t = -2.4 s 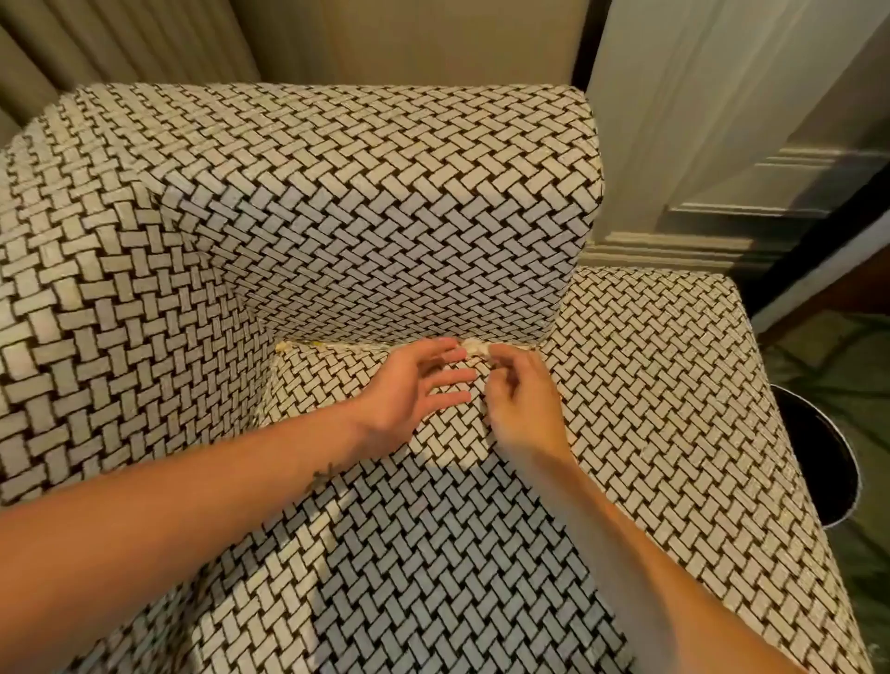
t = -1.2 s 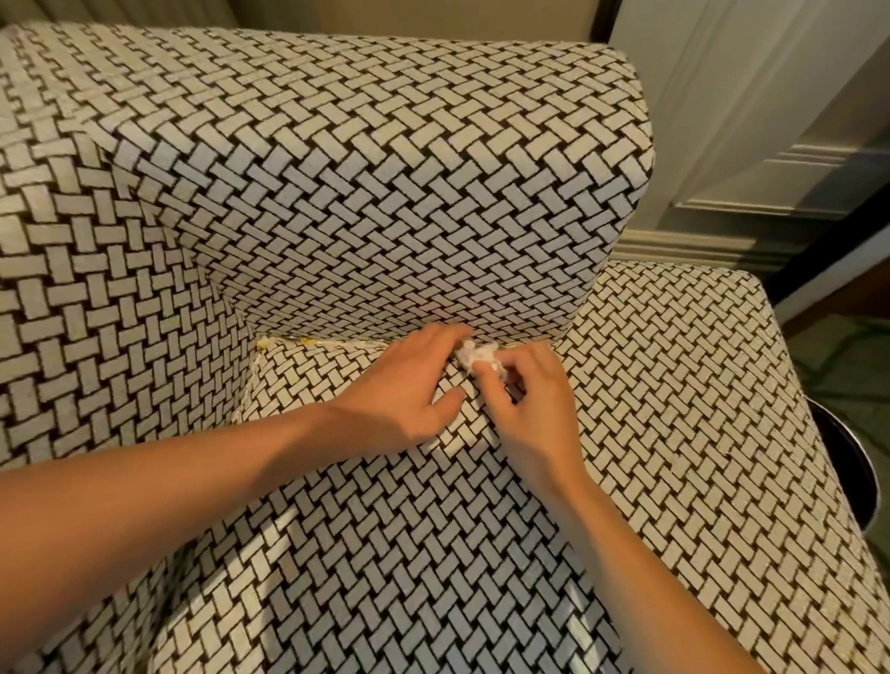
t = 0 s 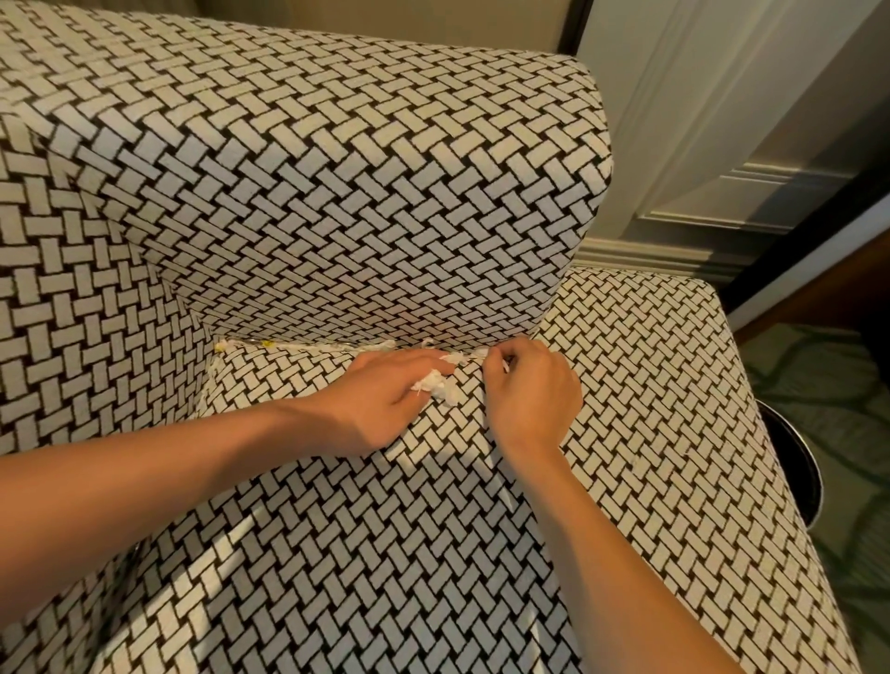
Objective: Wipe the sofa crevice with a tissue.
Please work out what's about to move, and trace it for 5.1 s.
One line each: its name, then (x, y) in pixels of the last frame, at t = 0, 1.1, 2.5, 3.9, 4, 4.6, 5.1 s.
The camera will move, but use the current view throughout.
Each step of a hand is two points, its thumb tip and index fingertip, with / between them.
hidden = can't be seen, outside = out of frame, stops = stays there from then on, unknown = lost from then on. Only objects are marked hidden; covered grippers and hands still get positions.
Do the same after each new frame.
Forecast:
left hand: (431, 385)/(460, 360) (419, 389)/(457, 357) (417, 383)/(448, 366) (425, 398)/(436, 363) (426, 397)/(436, 354) (426, 396)/(432, 329) (426, 396)/(431, 340)
right hand: (496, 345)/(494, 352) (501, 348)/(503, 390) (498, 362)/(471, 352) (457, 340)/(477, 357) (458, 339)/(474, 352) (460, 343)/(472, 344) (456, 346)/(469, 355)

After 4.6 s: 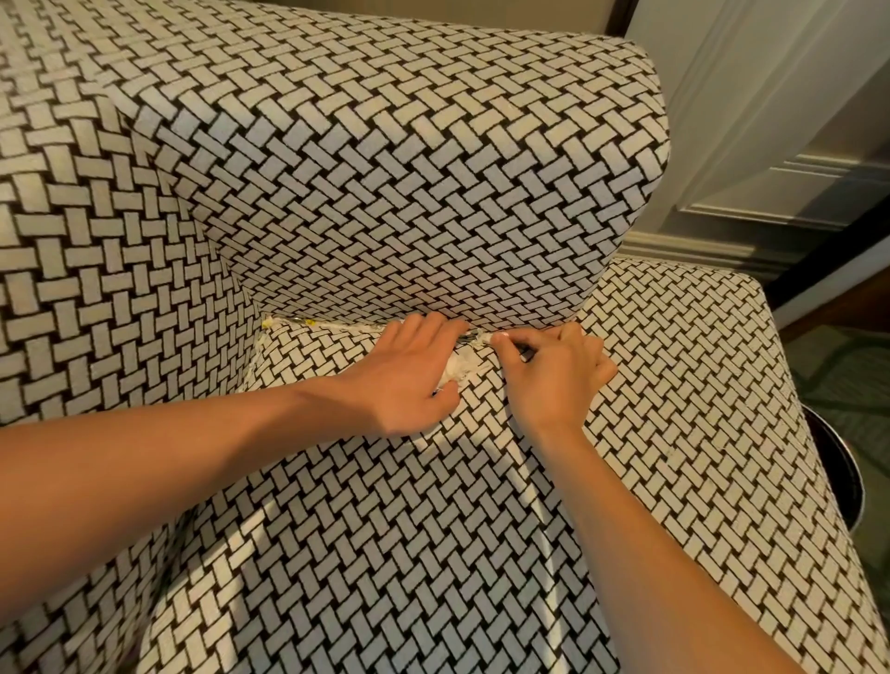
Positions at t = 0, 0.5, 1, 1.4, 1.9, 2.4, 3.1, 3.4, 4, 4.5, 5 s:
crumpled white tissue: (460, 366) (460, 364) (464, 359) (461, 365) (463, 363) (455, 371) (432, 377) (432, 373) (380, 399) (340, 419) (365, 416)
left hand: (464, 378)/(471, 313) (464, 378)/(469, 325) (460, 381)/(471, 318) (463, 378)/(462, 373) (457, 377)/(469, 351) (450, 405)/(452, 360) (444, 395)/(445, 377) (432, 379)/(434, 383) (436, 402)/(441, 399) (412, 374)/(424, 331) (427, 348)/(452, 344)
right hand: (497, 329)/(508, 330) (493, 331)/(503, 341) (488, 339)/(487, 342) (477, 361)/(471, 386) (479, 347)/(484, 341) (468, 323)/(486, 329) (428, 378)/(441, 372) (451, 387)/(459, 367) (451, 365)/(477, 341) (429, 334)/(480, 360) (454, 375)/(481, 346)

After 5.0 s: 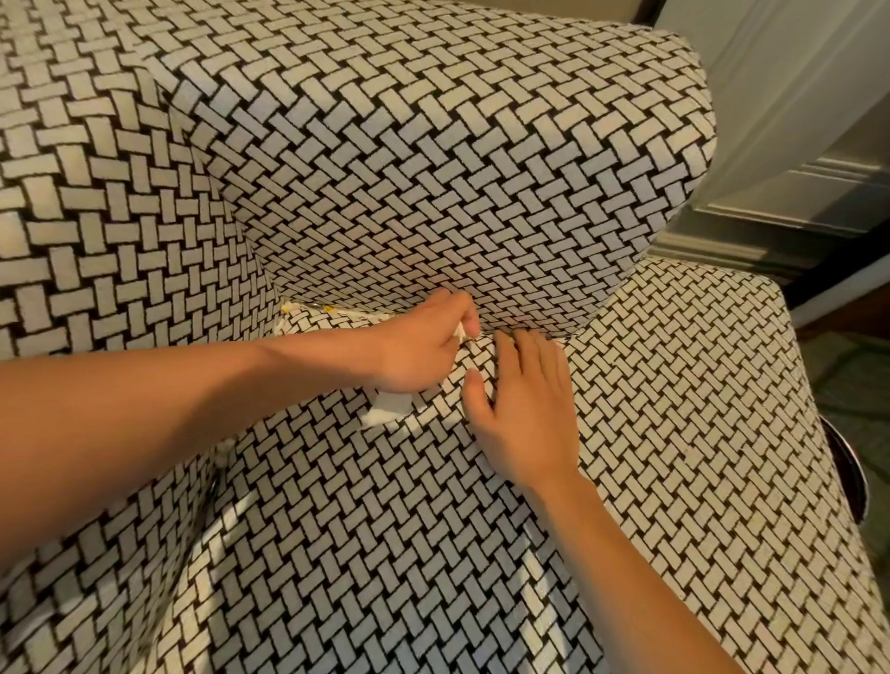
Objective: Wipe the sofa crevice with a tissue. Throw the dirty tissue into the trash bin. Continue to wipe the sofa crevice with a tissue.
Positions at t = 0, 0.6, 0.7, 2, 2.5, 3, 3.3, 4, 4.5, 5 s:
crumpled white tissue: (394, 404) (461, 357) (485, 360) outside outside outside hidden hidden hidden hidden
left hand: (450, 339)/(475, 336) (473, 325)/(475, 323) (492, 339)/(495, 335) outside/(862, 427) outside (640, 376)/(653, 418) (448, 344)/(455, 361) (449, 341)/(460, 320) (455, 369)/(472, 324) (481, 379)/(501, 331)
right hand: (476, 367)/(501, 339) (459, 366)/(459, 356) (478, 364)/(466, 364) outside/(875, 455) outside (613, 425)/(598, 360) (462, 399)/(456, 349) (513, 357)/(509, 329) (520, 338)/(503, 326) (532, 352)/(540, 341)

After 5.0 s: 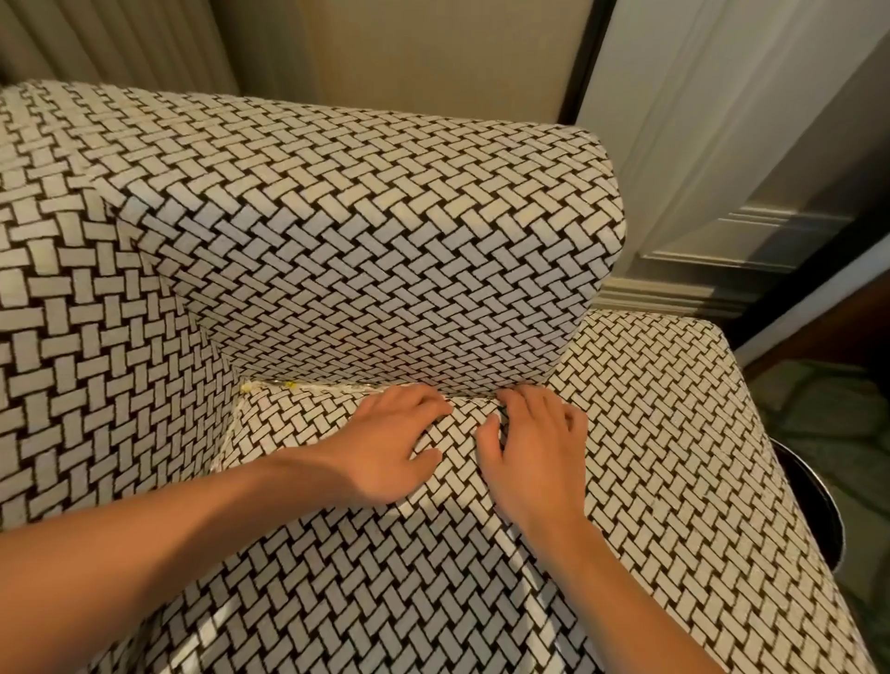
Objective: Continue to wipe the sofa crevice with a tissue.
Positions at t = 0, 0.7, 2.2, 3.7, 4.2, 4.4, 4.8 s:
left hand: (444, 447)/(461, 395) (447, 467)/(455, 388) (430, 448)/(415, 420) (411, 410)/(434, 384) (395, 406)/(416, 406) (399, 410)/(412, 407) (389, 415)/(396, 404)
right hand: (493, 415)/(502, 401) (456, 402)/(481, 421) (425, 390)/(459, 430) (454, 396)/(420, 397) (447, 397)/(432, 388) (446, 395)/(435, 388) (425, 392)/(445, 421)

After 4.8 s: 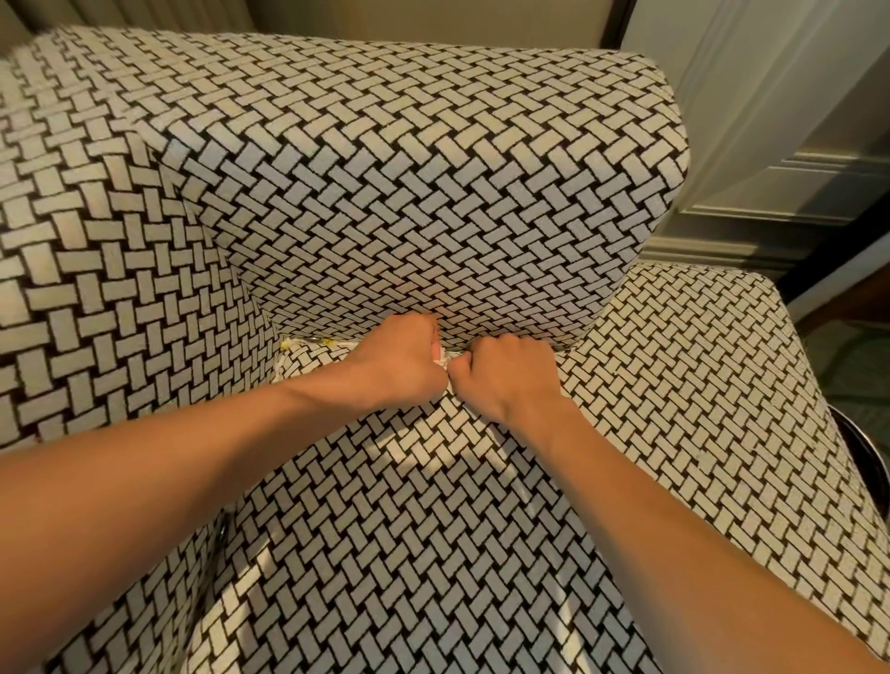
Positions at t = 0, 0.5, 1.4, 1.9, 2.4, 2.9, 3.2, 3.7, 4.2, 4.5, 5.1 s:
crumpled white tissue: (441, 359) (443, 357) (443, 364) (426, 372) (408, 342) (401, 336) (392, 338) (408, 342) (409, 336) (404, 331) (416, 333)
left hand: (428, 368)/(435, 358) (432, 374)/(425, 366) (433, 366)/(422, 346) (416, 377)/(424, 363) (378, 432)/(375, 421) (378, 411)/(374, 421) (380, 411)/(381, 412) (384, 379)/(375, 397) (372, 363)/(370, 374) (380, 364)/(390, 366) (387, 364)/(390, 359)
right hand: (463, 347)/(482, 376) (456, 360)/(446, 355) (465, 372)/(425, 355) (462, 353)/(438, 339) (391, 346)/(431, 357) (397, 344)/(417, 346) (389, 336)/(425, 375) (417, 336)/(428, 370) (421, 333)/(419, 363) (413, 336)/(405, 340) (413, 339)/(408, 348)

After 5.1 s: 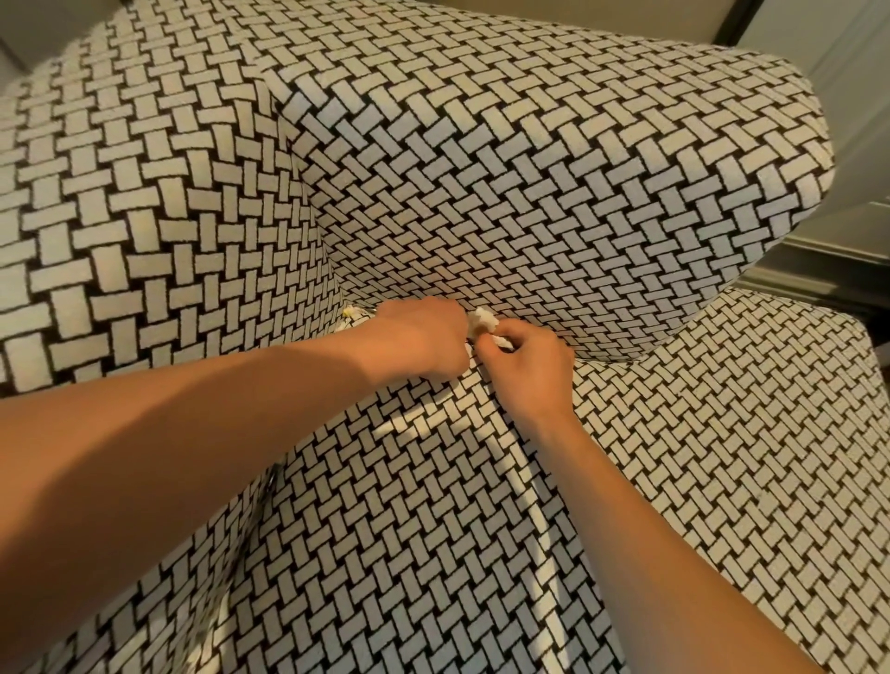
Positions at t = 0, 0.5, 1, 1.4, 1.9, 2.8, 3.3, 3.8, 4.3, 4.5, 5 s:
crumpled white tissue: (481, 321) (487, 328) (481, 329) (477, 321) (478, 316) (471, 326) (471, 326) (470, 319) (480, 334) (492, 356) (429, 337)
left hand: (448, 347)/(451, 343) (472, 346)/(467, 349) (454, 342)/(468, 341) (446, 338)/(457, 340) (442, 340)/(460, 333) (438, 322)/(442, 321) (435, 322)/(444, 318) (437, 328)/(441, 322) (449, 331)/(453, 325) (455, 347)/(459, 319) (447, 436)/(433, 350)
right hand: (478, 326)/(470, 335) (482, 340)/(477, 351) (519, 346)/(494, 336) (475, 331)/(488, 351) (468, 336)/(467, 345) (472, 340)/(450, 328) (461, 332)/(477, 339) (469, 338)/(451, 337) (474, 352)/(465, 362) (470, 359)/(466, 353) (434, 373)/(452, 308)

